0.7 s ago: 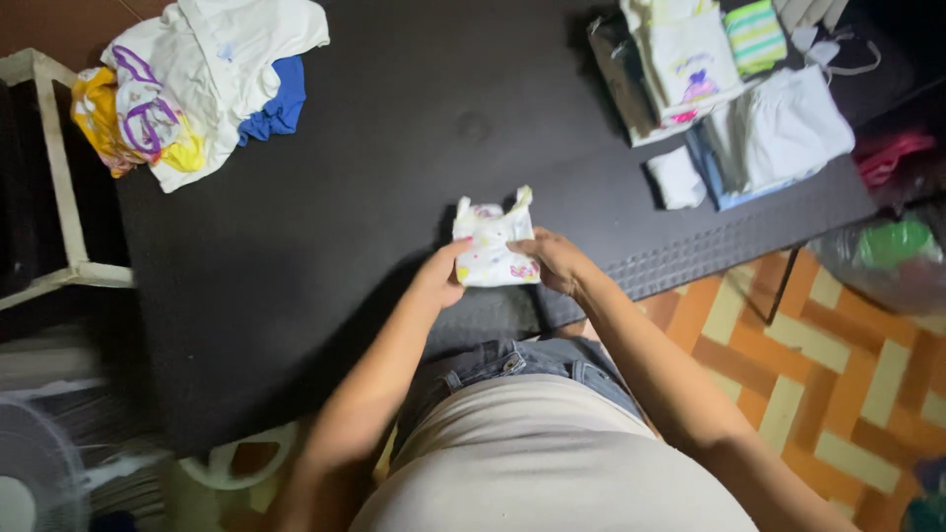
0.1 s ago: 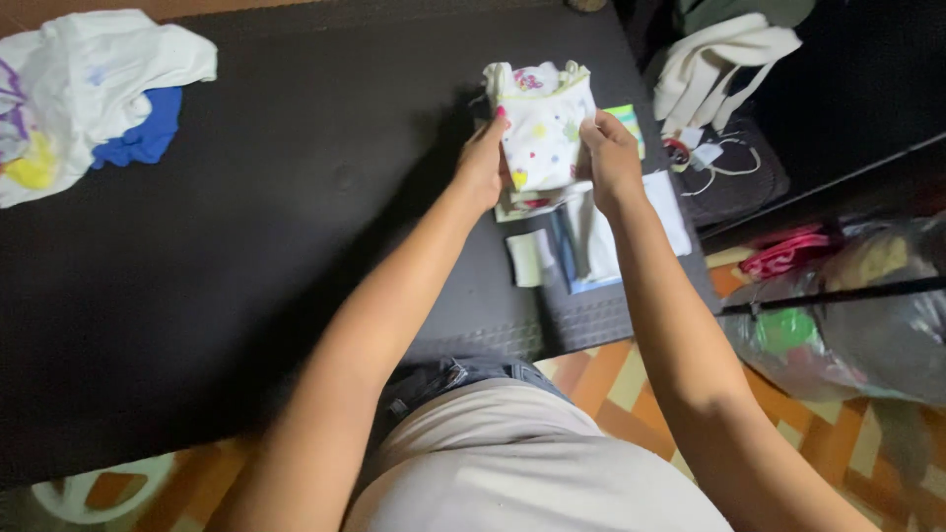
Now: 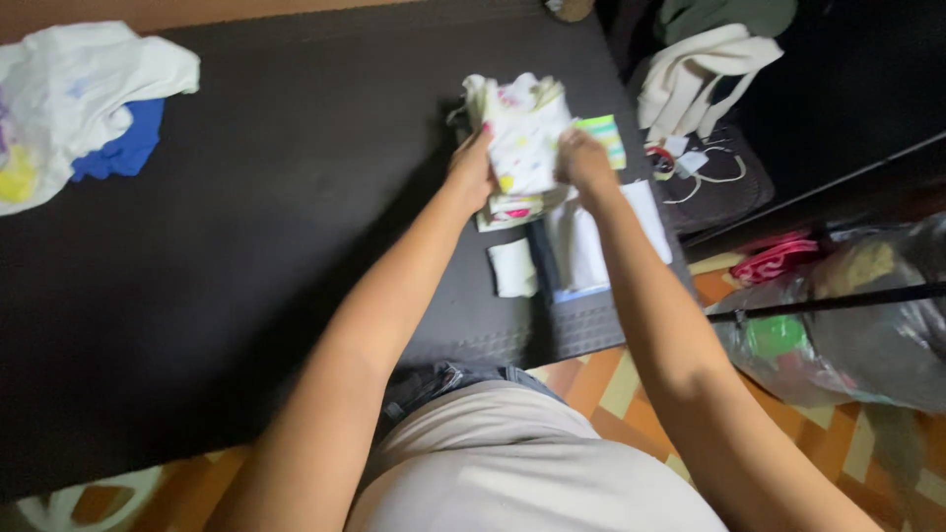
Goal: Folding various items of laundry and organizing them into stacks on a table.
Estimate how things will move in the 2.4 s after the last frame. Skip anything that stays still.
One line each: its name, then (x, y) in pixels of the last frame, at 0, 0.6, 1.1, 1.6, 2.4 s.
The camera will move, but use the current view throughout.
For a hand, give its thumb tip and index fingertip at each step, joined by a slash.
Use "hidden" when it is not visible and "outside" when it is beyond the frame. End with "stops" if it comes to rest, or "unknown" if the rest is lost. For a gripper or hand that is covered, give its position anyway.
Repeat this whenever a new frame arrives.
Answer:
left hand: (488, 130)/(497, 128) (494, 146)/(491, 139) (404, 193)/(407, 185) (264, 283)/(267, 268) (52, 209)/(25, 183)
right hand: (556, 146)/(555, 149) (566, 141)/(578, 106) (504, 147)/(516, 109) (389, 249)/(392, 211) (297, 306)/(301, 274)

